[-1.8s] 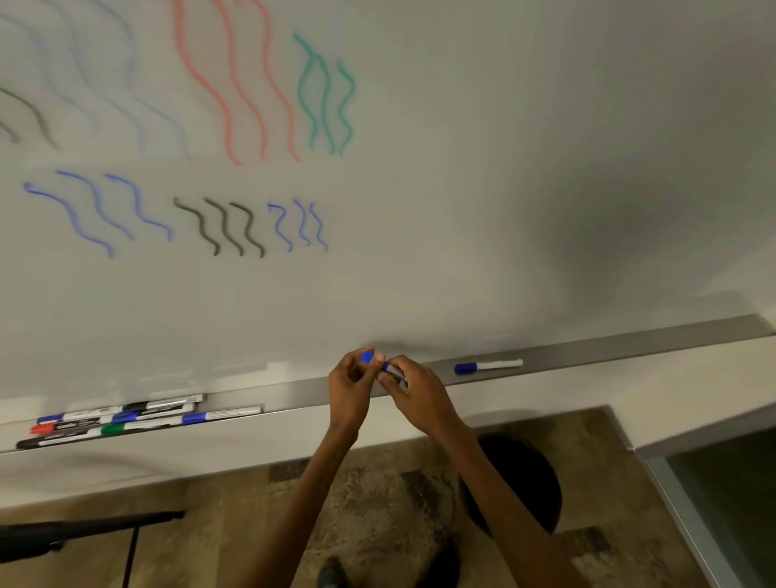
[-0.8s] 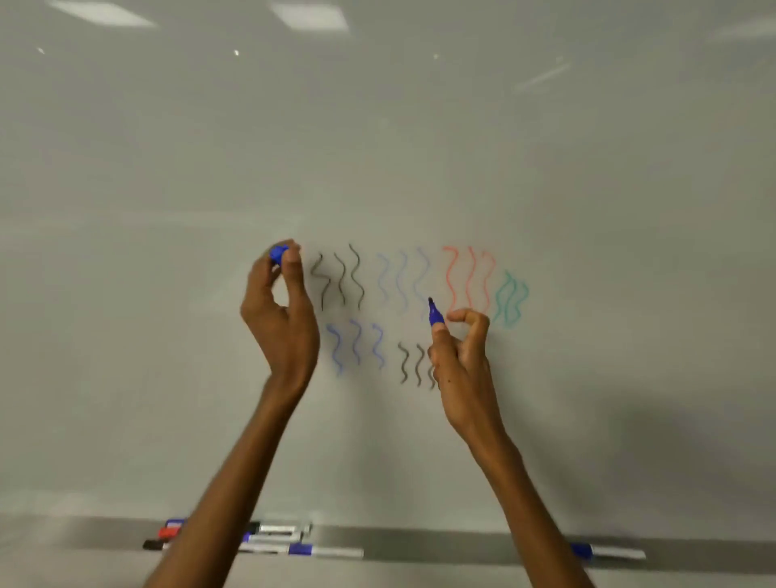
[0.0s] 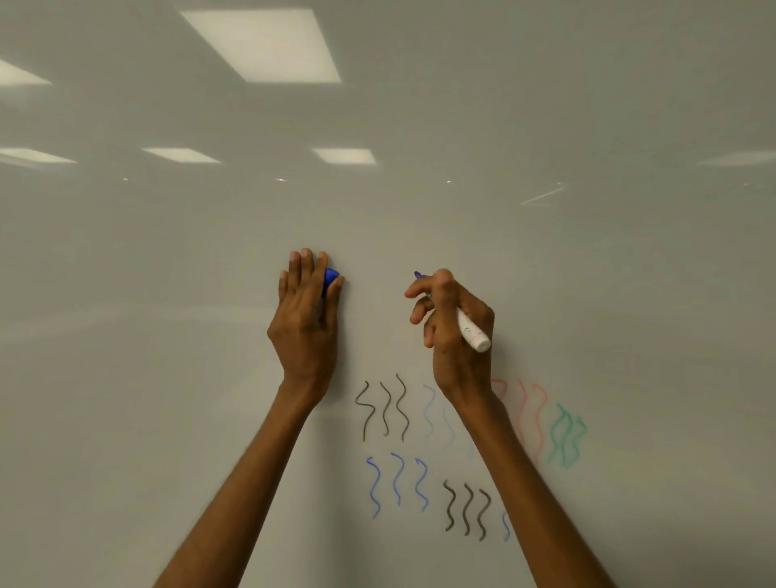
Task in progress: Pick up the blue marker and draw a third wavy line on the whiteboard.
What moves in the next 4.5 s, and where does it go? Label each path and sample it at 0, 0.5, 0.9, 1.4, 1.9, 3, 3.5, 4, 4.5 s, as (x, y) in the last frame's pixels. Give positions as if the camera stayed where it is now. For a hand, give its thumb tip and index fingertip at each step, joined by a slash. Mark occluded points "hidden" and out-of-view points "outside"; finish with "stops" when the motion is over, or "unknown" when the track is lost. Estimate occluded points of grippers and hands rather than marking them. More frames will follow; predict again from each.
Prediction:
blue marker with silver-white barrel: (456, 316) (439, 345) (464, 330) (485, 362) (509, 380) outside outside outside outside
blue marker cap: (330, 278) (329, 279) (328, 279) (327, 281) (325, 280) outside outside outside outside
left hand: (333, 283)/(310, 256) (334, 284)/(308, 256) (331, 283)/(309, 256) (331, 283)/(309, 256) (331, 277)/(311, 256) (452, 562)/(479, 579) outside outside outside
right hand: (440, 274)/(411, 296) (424, 318)/(430, 324) (449, 304)/(455, 311) (470, 334)/(476, 346) (492, 354)/(496, 368) (526, 587)/outside outside outside outside

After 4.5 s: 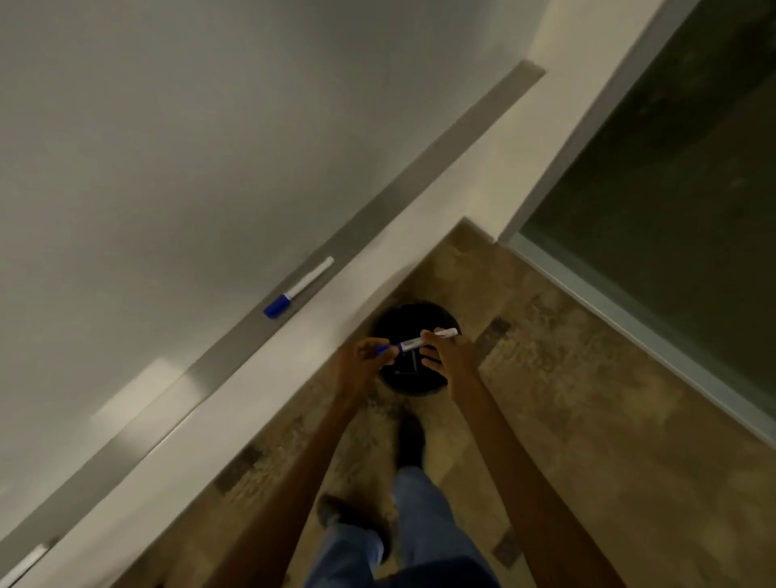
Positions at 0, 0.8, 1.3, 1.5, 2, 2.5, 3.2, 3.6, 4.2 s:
blue marker with white barrel: (299, 287) (299, 287) (299, 287) (299, 287) (296, 292) (229, 324) outside hidden hidden
blue marker cap with clip: (278, 307) (278, 307) (278, 307) (278, 307) (283, 301) (187, 337) outside hidden hidden
left hand: (391, 356)/(384, 349) (413, 375)/(404, 354) (361, 335)/(363, 334) (312, 316)/(310, 310) (276, 315)/(280, 305) (194, 331)/(196, 327) unknown
right hand: (422, 333)/(428, 332) (451, 365)/(468, 366) (391, 330)/(389, 330) (335, 300)/(337, 295) (309, 297)/(291, 288) (207, 334)/(219, 325) outside unknown

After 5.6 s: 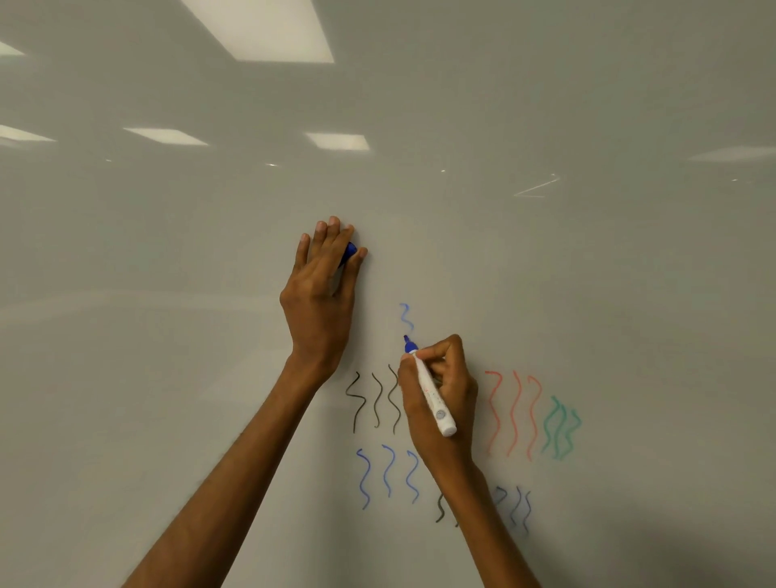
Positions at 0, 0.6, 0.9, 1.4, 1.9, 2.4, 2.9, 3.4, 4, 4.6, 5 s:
blue marker with white barrel: (429, 388) (458, 385) (488, 361) (488, 402) (526, 487) outside outside outside outside outside outside
blue marker cap with clip: (348, 252) (349, 254) (348, 255) (349, 257) (363, 432) (450, 584) outside outside outside outside hidden
left hand: (355, 255)/(340, 228) (357, 257)/(340, 229) (356, 256)/(340, 230) (356, 259)/(340, 231) (345, 418)/(371, 429) (433, 560)/(459, 583) outside outside outside outside outside
right hand: (408, 356)/(422, 364) (435, 354)/(447, 363) (463, 330)/(478, 340) (463, 370)/(475, 380) (517, 453)/(489, 465) (513, 581)/outside outside outside outside outside outside

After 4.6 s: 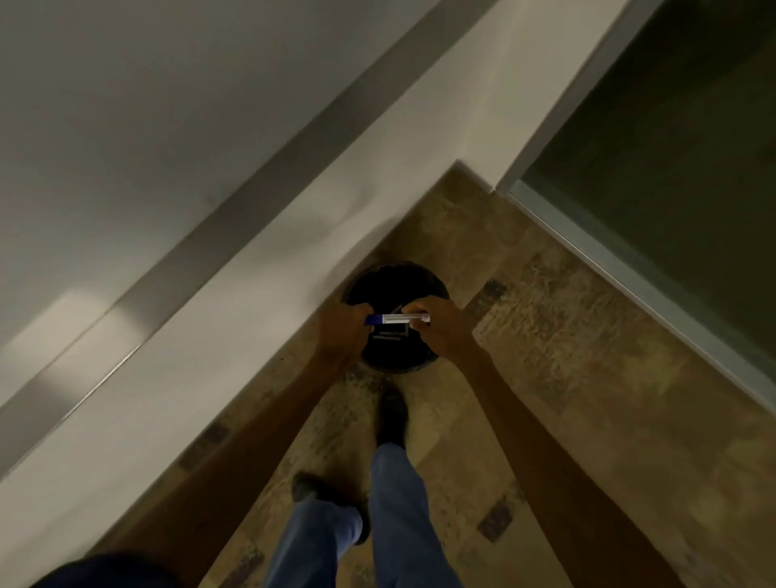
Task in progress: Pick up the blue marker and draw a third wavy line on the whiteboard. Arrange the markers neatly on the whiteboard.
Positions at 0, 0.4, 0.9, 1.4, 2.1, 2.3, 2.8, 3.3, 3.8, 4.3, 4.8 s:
blue marker with white barrel: (398, 319) (405, 302) (405, 302) hidden hidden hidden hidden hidden hidden hidden hidden
left hand: (370, 322)/(371, 308) (388, 334)/(375, 301) (365, 315)/(367, 322) (195, 359)/(168, 342) outside outside outside outside outside outside outside
right hand: (413, 320)/(407, 312) (428, 317)/(427, 293) (411, 320)/(406, 308) (204, 335)/(220, 299) outside outside outside outside outside outside outside

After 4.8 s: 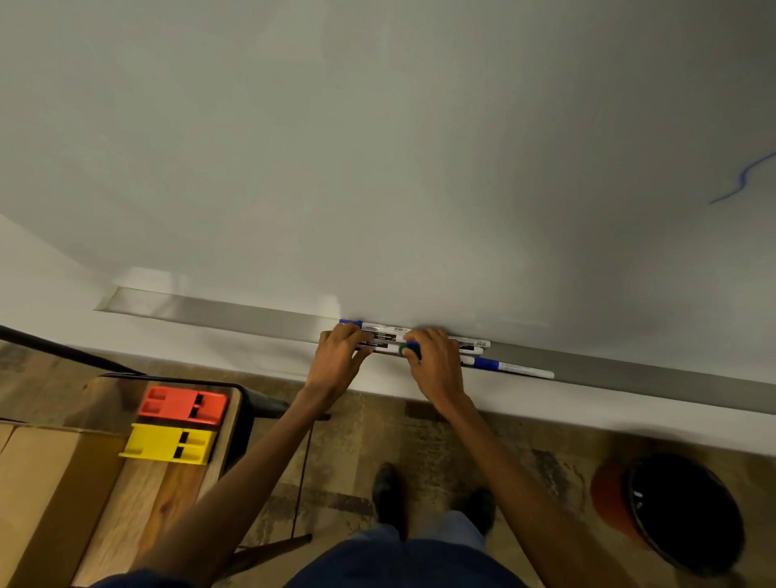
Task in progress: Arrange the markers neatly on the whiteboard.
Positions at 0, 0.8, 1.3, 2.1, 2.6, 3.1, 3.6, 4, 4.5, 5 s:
green-capped marker: (427, 353) (427, 353) (427, 353) (427, 353) (427, 353) (442, 358) (443, 358) (444, 357) (452, 348) (416, 364)
blue-capped marker with black label: (462, 349) (444, 347) (442, 346) (444, 346) (478, 346) (522, 359) (514, 361) (514, 361) (531, 356) (512, 365)
left hand: (370, 349)/(369, 339) (406, 355)/(411, 343) (388, 355)/(389, 339) (381, 354)/(384, 337) (384, 356)/(385, 343) (453, 363)/(453, 355) (447, 356)/(450, 352) (446, 357)/(450, 353) (448, 347)/(452, 345) (427, 368)/(420, 358)
right hand: (404, 352)/(407, 339) (440, 354)/(440, 343) (443, 369)/(443, 350) (447, 358)/(442, 346) (482, 356)/(469, 339) (516, 376)/(510, 355) (503, 375)/(502, 355) (506, 374)/(504, 355) (512, 358)/(515, 352) (495, 373)/(499, 357)

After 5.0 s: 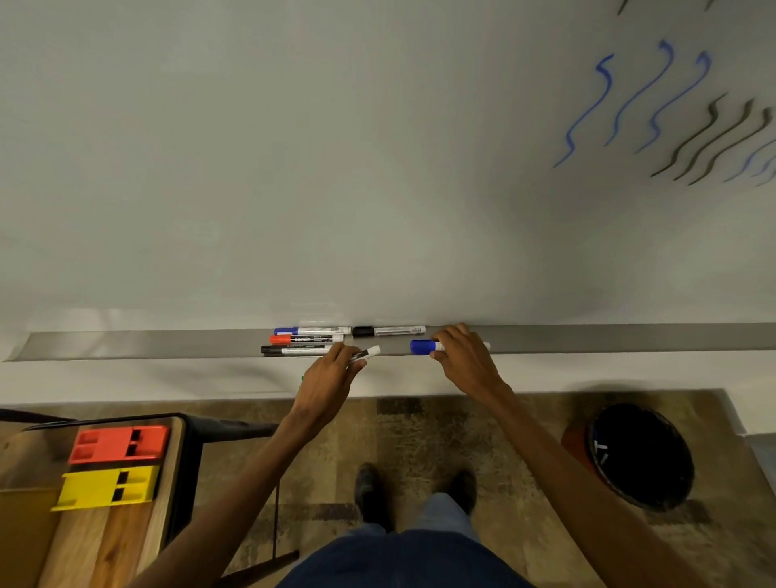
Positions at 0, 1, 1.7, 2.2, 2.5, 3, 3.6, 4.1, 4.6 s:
green-capped marker: (350, 360) (448, 340) (487, 330) (507, 340) (498, 340) stops
blue-capped marker with black label: (446, 346) (505, 344) (549, 348) (568, 334) (525, 329) (497, 333) (502, 329) stops
blue-capped white marker: (444, 350) (503, 349) stops
black-capped marker: (299, 350) (299, 350) (299, 350) (299, 350) (299, 350) (299, 350) (299, 350) (308, 351) (277, 337)
left hand: (362, 362)/(357, 354) (453, 342)/(455, 331) (488, 336)/(494, 324) (510, 352)/(511, 335) (476, 349)/(479, 329) (419, 349)/(420, 334) (334, 352)/(334, 334) (305, 360)/(306, 344) (276, 339)/(277, 333)
right hand: (433, 356)/(435, 340) (492, 356)/(489, 345) (539, 359)/(541, 340) (562, 336)/(562, 333) (521, 343)/(520, 326) (497, 357)/(495, 333) (399, 341)/(390, 329) (339, 346)/(331, 339) (321, 348)/(317, 341)

